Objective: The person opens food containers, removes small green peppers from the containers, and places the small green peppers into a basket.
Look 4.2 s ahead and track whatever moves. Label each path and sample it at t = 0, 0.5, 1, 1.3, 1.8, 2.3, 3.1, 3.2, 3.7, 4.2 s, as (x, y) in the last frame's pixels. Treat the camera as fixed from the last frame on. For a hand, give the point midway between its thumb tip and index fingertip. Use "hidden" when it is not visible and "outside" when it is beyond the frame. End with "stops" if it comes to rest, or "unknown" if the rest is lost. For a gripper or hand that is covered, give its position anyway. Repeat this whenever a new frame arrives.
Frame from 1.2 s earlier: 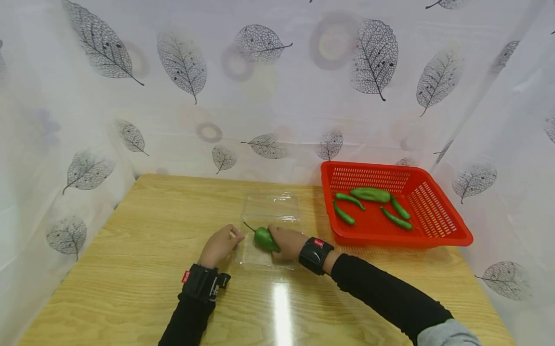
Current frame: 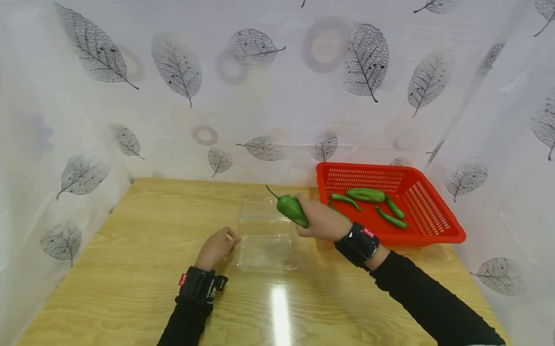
large green pepper: (292, 210) (333, 204) (370, 199) (380, 199) (372, 207) (366, 210) (364, 215) stops
right hand: (294, 216) (336, 211) (371, 205) (381, 205) (373, 210) (369, 213) (365, 215) stops

